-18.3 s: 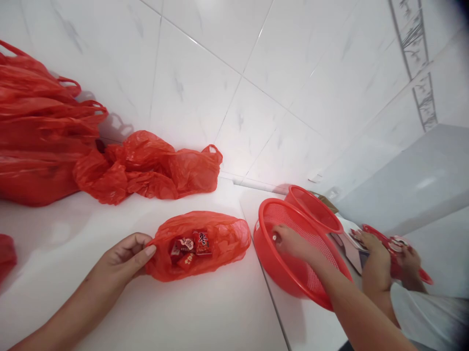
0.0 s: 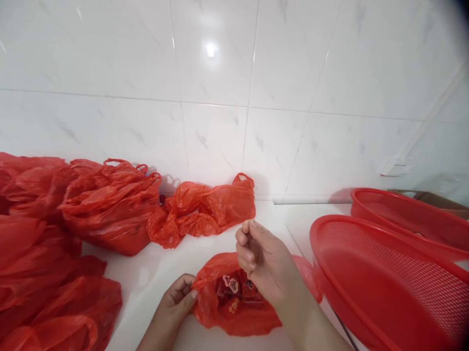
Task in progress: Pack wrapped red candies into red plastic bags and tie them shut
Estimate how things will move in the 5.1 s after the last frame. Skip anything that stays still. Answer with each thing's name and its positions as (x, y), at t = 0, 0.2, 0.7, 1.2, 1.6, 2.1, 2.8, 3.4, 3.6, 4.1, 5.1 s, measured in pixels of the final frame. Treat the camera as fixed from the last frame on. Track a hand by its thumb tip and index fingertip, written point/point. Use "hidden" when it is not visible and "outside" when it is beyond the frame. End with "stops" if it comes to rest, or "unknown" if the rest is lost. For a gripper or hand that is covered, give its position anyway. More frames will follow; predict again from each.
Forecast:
red plastic bag: (242, 295) (243, 296) (243, 290) (246, 292) (241, 297) (246, 289) (238, 289) (234, 294) (234, 293) (234, 291) (231, 291)
left hand: (199, 290)/(201, 291) (198, 290)/(199, 292) (198, 292)/(199, 295) (199, 291)/(199, 298) (187, 281)/(187, 285) (237, 338)/(250, 340) (223, 292)/(237, 276) (223, 310)/(227, 276) (221, 312)/(230, 290) (210, 288)/(221, 288) (204, 282)/(210, 267)
right hand: (250, 223)/(247, 233) (248, 223)/(247, 233) (265, 215)/(263, 229) (283, 234)/(279, 244) (256, 289)/(266, 303) (248, 324)/(240, 318) (281, 278)/(273, 271) (254, 282)/(246, 269) (242, 304)/(233, 263) (261, 275)/(246, 265) (274, 261)/(274, 249)

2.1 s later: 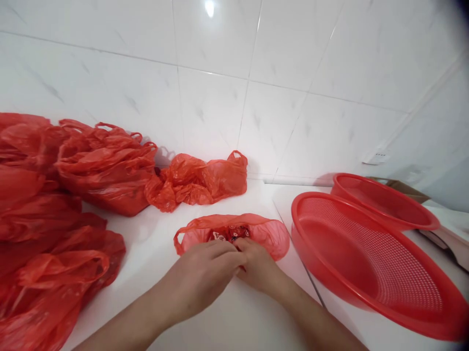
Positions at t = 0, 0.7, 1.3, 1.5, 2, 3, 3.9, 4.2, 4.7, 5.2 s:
red plastic bag: (233, 237) (226, 238) (223, 243) (223, 243) (222, 242) (220, 240) (214, 238) (210, 218) (214, 217) (214, 228)
bunch of wrapped red candies: (229, 234) (227, 235) (222, 239) (220, 242) (219, 240) (219, 240) hidden hidden hidden hidden
left hand: (224, 263)/(233, 264) (213, 241)/(226, 230) (212, 255)/(218, 232) (211, 256)/(219, 242) (202, 240)/(212, 240) (197, 234)/(203, 223) (178, 172)/(171, 160) (186, 137)/(180, 120) (168, 214)/(152, 181) (198, 212)/(201, 206)
right hand: (232, 264)/(227, 261) (262, 232)/(256, 227) (239, 237)/(234, 228) (229, 253)/(223, 224) (246, 234)/(234, 226) (258, 221)/(258, 213) (283, 208)/(289, 213) (292, 204)/(290, 204) (270, 230)/(281, 212) (241, 206)/(235, 208)

